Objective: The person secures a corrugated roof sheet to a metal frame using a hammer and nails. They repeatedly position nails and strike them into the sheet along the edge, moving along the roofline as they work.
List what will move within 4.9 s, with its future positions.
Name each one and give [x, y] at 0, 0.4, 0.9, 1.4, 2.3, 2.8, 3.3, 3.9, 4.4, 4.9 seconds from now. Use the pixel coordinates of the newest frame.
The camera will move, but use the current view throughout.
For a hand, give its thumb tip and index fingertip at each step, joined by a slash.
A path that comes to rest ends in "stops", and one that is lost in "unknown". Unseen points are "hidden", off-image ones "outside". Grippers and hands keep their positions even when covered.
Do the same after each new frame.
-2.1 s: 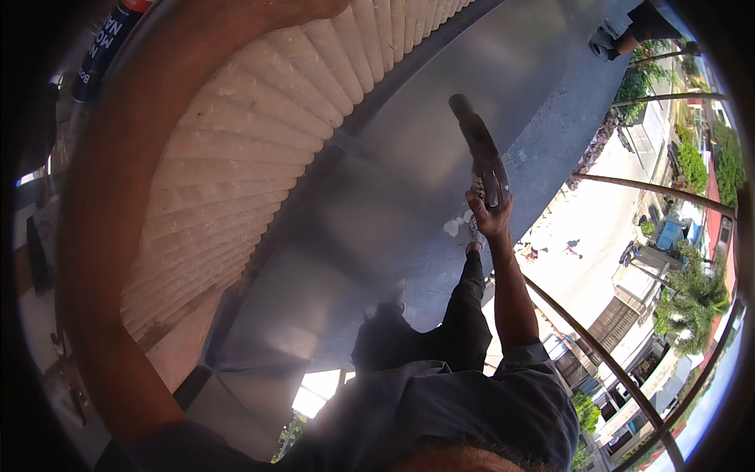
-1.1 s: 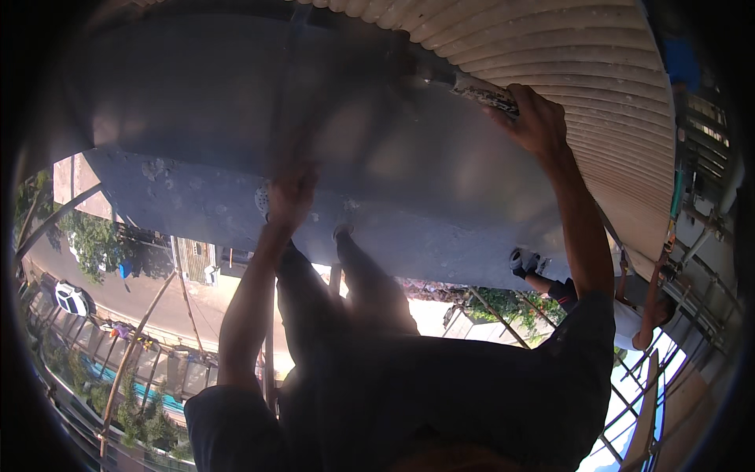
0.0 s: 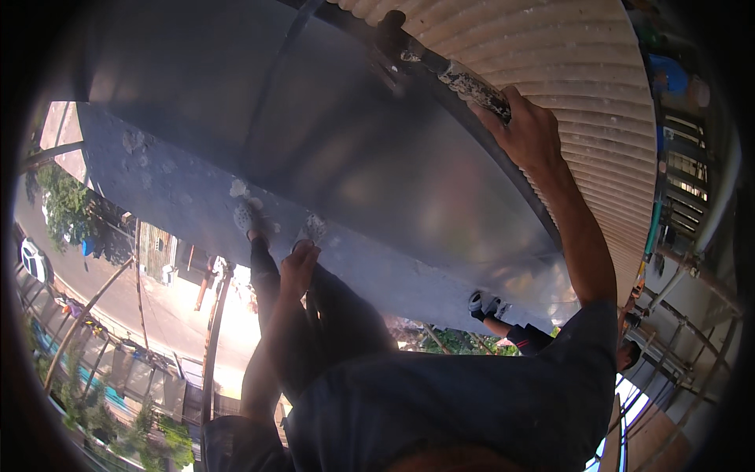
claw hammer with worn white handle: [444, 70] [429, 62] [464, 51] [471, 35] [462, 25] [472, 13] [489, 61] [434, 84] [425, 86] [431, 98]
left hand: [314, 248]/[312, 246] [305, 266]/[306, 265] [362, 170]/[361, 168] [332, 245]/[335, 242] [305, 259]/[309, 257] [304, 265]/[306, 263] [304, 269]/[305, 267] [293, 282]/[291, 279] [294, 281]/[292, 275] [286, 278]/[285, 277]
right hand: [474, 107]/[500, 98] [460, 107]/[488, 103] [475, 88]/[482, 117] [497, 61]/[520, 98] [492, 49]/[524, 86] [505, 36]/[525, 81] [501, 100]/[512, 116] [456, 117]/[477, 104] [448, 122]/[469, 108] [453, 129]/[475, 116]

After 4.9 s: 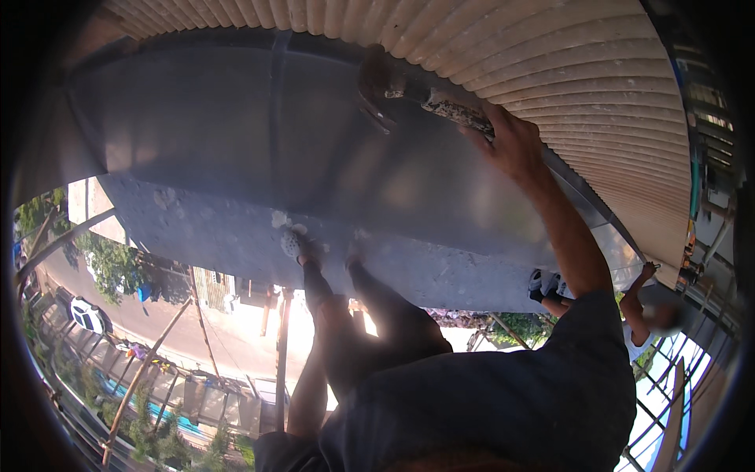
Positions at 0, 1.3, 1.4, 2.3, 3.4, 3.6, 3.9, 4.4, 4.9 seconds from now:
claw hammer with worn white handle: [431, 99] [427, 100] [439, 73] [458, 94] [490, 199] [452, 237] [421, 259] [373, 291] [323, 247]
left hand: [341, 299]/[340, 298] [358, 303]/[354, 301] [360, 303]/[357, 302] [353, 293]/[352, 292] [333, 291]/[331, 278] [344, 342]/[326, 304] [242, 310]/[261, 319] [153, 255]/[163, 246] [171, 260]/[182, 258]
right hand: [463, 127]/[482, 106] [460, 114]/[478, 90] [468, 106]/[487, 89] [483, 105]/[496, 78] [496, 222]/[501, 208] [467, 272]/[471, 268] [447, 304]/[451, 307] [359, 322]/[366, 321] [307, 276]/[315, 262]

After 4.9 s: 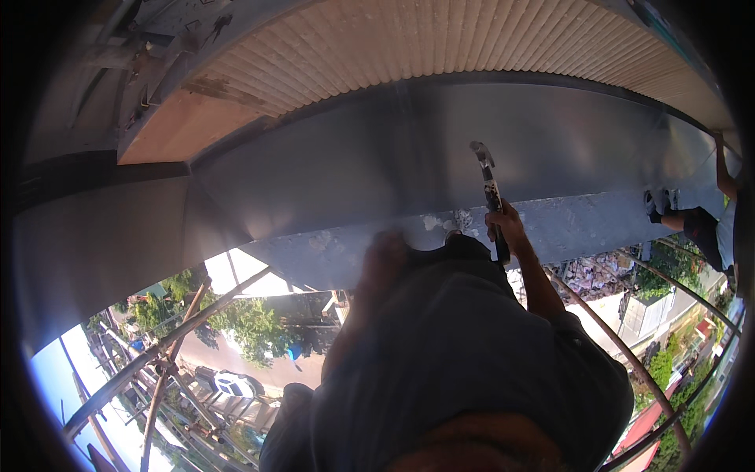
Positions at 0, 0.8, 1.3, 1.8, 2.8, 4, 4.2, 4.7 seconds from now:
claw hammer with worn white handle: [492, 195] [428, 234] [404, 255] [426, 258] [425, 256] [454, 236] [462, 216] [495, 172]
left hand: [389, 237]/[397, 234] [308, 215]/[318, 224] [294, 189]/[291, 196] [348, 215]/[352, 222] [311, 248]/[315, 248] [430, 66]/[436, 66] [428, 61]/[433, 61] [430, 52]/[430, 52]
right hand: [488, 215]/[490, 208] [403, 242]/[406, 240] [371, 265]/[376, 250] [398, 264]/[406, 257] [407, 267]/[404, 269] [433, 241]/[433, 246] [448, 225]/[446, 228] [477, 184]/[474, 182]

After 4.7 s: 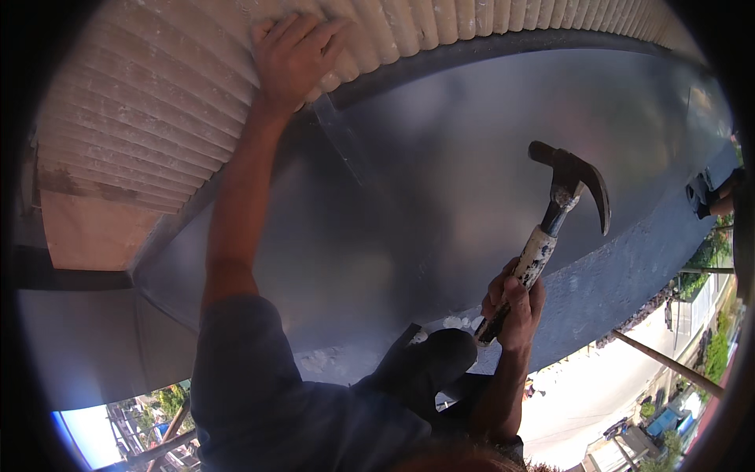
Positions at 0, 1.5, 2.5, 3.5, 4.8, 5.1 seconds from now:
claw hammer with worn white handle: [544, 238] [400, 108] [400, 104] [406, 103] [396, 99] [384, 95]
left hand: [349, 27]/[344, 24] [359, 21]/[349, 23] [360, 18]/[338, 20] [359, 19]/[337, 21] [308, 7]/outside [306, 5]/outside
right hand: [515, 275]/[506, 268] [391, 145]/[377, 154] [393, 142]/[379, 146] [395, 146]/[381, 148] [384, 138]/[366, 146] [384, 133]/[360, 152]

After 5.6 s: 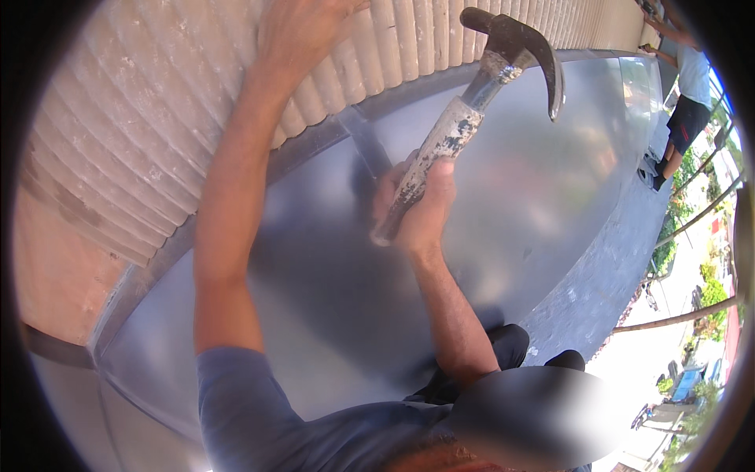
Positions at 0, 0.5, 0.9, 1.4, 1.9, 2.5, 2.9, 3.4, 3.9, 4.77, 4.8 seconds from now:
claw hammer with worn white handle: [461, 116] [439, 110] [414, 98] [434, 99] [409, 93] [434, 101] [554, 227] [505, 346] [549, 383] [494, 386] [492, 385]
left hand: [348, 8]/[363, 1] [352, 4]/[366, 0] [355, 6]/[365, 2] [354, 6]/[361, 2] [362, 2]/outside outside outside [436, 234]/[441, 238] [511, 356]/[518, 351] [419, 314]/[425, 314] [411, 304]/[419, 305]
right hand: [445, 149]/[399, 170] [434, 148]/[383, 170] [428, 128]/[386, 160] [432, 138]/[386, 171] [421, 131]/[380, 161] [432, 138]/[383, 170] [553, 260]/[506, 262] [502, 370]/[484, 371] [540, 397]/[527, 400] [486, 402]/[477, 405] [485, 402]/[476, 405]

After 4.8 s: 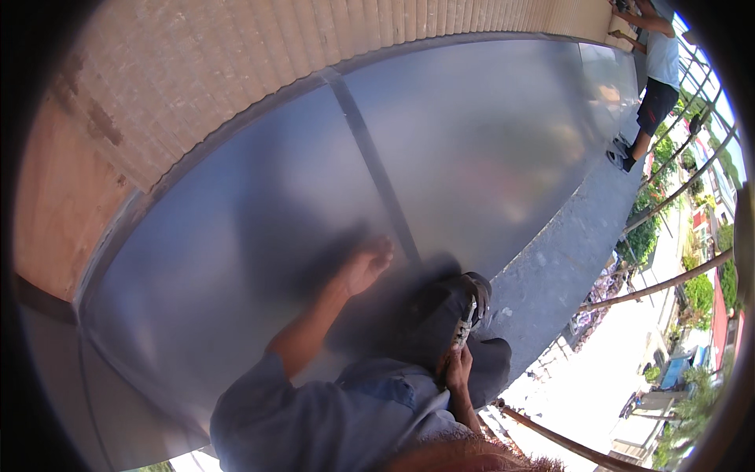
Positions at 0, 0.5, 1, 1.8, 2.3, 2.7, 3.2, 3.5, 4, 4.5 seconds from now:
claw hammer with worn white handle: [464, 327] [462, 331] [467, 332] [462, 283] [378, 100] [351, 74] [356, 74] [360, 76] [349, 74] [365, 74]
left hand: [378, 239]/[385, 240] [393, 269]/[397, 267] [313, 89]/[320, 93] [311, 28]/[306, 24] stops
right hand: [458, 342]/[449, 350] [453, 344]/[446, 351] [459, 349]/[451, 353] [454, 303]/[444, 307] [377, 123]/[363, 149] [353, 91]/[345, 123] [356, 95]/[345, 124] [354, 97]/[342, 118] [350, 94]/[339, 120] [362, 93]/[346, 121]

